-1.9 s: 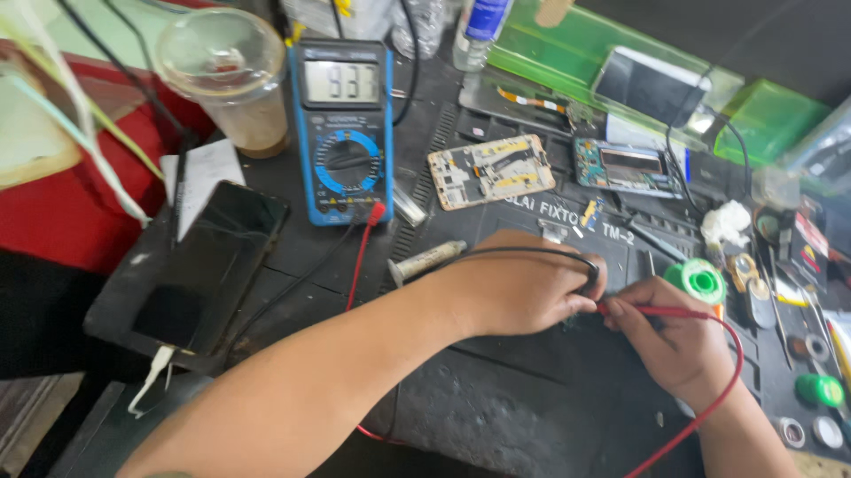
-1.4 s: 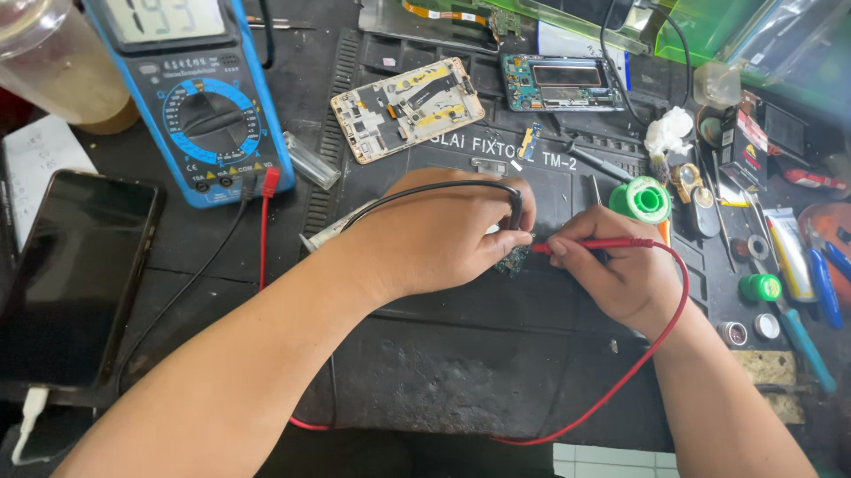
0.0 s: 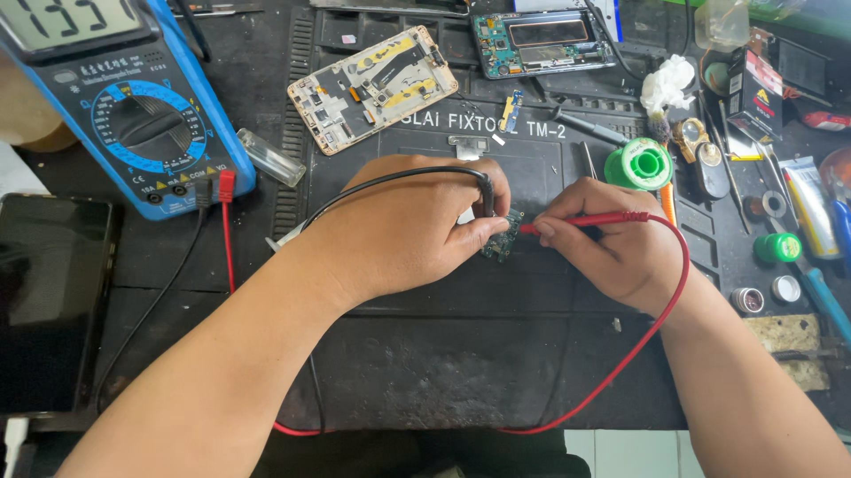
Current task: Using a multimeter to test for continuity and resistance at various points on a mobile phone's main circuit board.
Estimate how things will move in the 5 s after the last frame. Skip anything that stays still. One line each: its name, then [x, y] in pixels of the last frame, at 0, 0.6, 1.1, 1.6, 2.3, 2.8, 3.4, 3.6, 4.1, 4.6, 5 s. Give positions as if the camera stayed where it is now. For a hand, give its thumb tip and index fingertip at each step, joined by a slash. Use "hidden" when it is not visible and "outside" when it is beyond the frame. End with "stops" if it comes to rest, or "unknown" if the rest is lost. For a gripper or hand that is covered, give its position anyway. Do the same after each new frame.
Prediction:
red multimeter probe: [582, 220] [591, 216] [593, 214] [594, 212] [594, 217] [585, 221] [584, 220] [583, 221] [584, 220] [606, 215] [597, 213]
left hand: [498, 222]/[454, 241] [498, 219]/[485, 227] [498, 222]/[488, 225] [500, 223]/[487, 225] [499, 219]/[489, 222] [502, 221]/[494, 217] [503, 219]/[471, 233] [502, 219]/[473, 233] [500, 214]/[495, 216] [502, 221]/[499, 220] [504, 221]/[496, 224]
right hand: [543, 224]/[547, 228] [556, 217]/[554, 225] [557, 217]/[555, 223] [555, 215]/[555, 224] [557, 220]/[558, 226] [547, 224]/[550, 225] [544, 224]/[548, 226] [544, 224]/[549, 225] [545, 224]/[548, 225] [562, 208]/[565, 220] [557, 210]/[559, 220]

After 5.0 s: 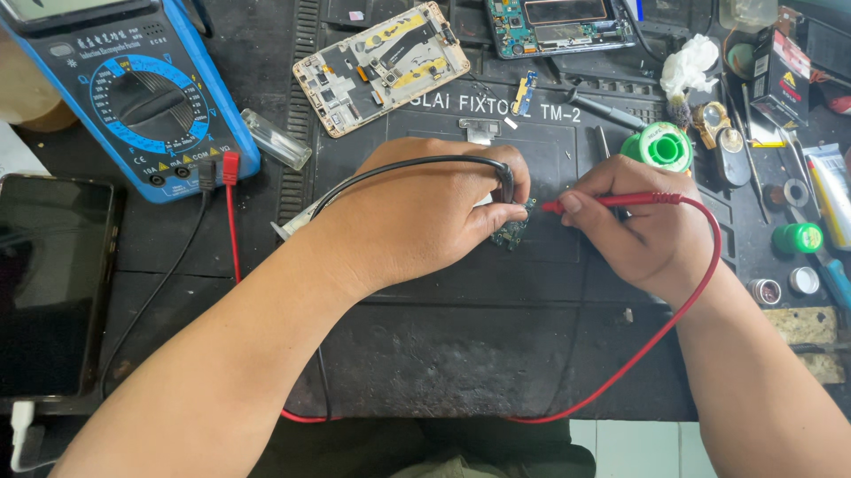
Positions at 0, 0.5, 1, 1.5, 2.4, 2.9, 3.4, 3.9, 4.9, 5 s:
red multimeter probe: [612, 200] [607, 201] [605, 203] [603, 203] [605, 204] [604, 205] [608, 204] [597, 213] [592, 220] [590, 220]
right hand: [570, 197]/[571, 208] [565, 198]/[568, 207] [564, 201]/[567, 210] [563, 200]/[565, 210] [565, 199]/[567, 213] [562, 202]/[567, 217] [565, 201]/[569, 218] [553, 213]/[557, 220] [545, 222]/[549, 223] [543, 224]/[547, 223]

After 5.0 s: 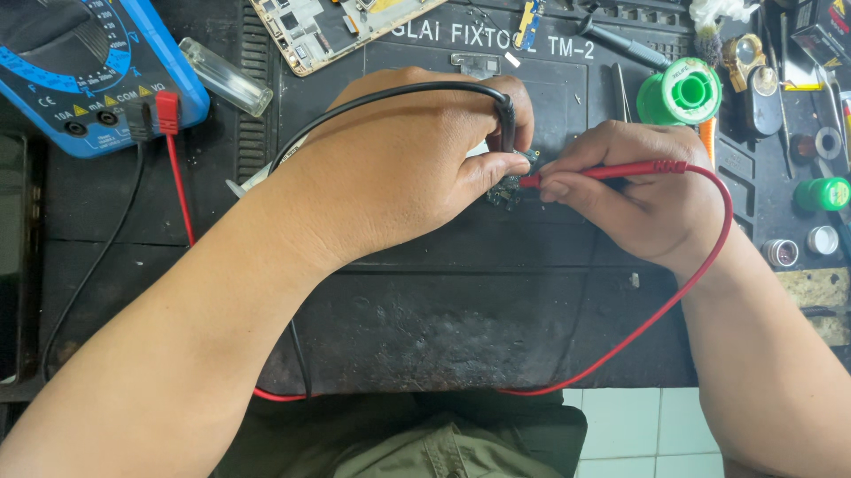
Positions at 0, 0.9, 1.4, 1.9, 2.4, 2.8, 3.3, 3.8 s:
red multimeter probe: [602, 173] [590, 212] [610, 162] [608, 162] [607, 162] [609, 160] [609, 158] [602, 161]
black multimeter probe: [507, 126] [500, 114] stops
left hand: [522, 156]/[488, 166] [518, 154]/[478, 168] [518, 157]/[493, 157] [518, 161]/[502, 152] [518, 159]/[501, 149] [521, 158]/[505, 144] stops
right hand: [548, 177]/[552, 176] [532, 211]/[541, 204] [561, 159]/[561, 169] [557, 161]/[557, 168] [558, 162]/[557, 168] [560, 160]/[558, 167] [561, 155]/[557, 160] [556, 158]/[550, 156]

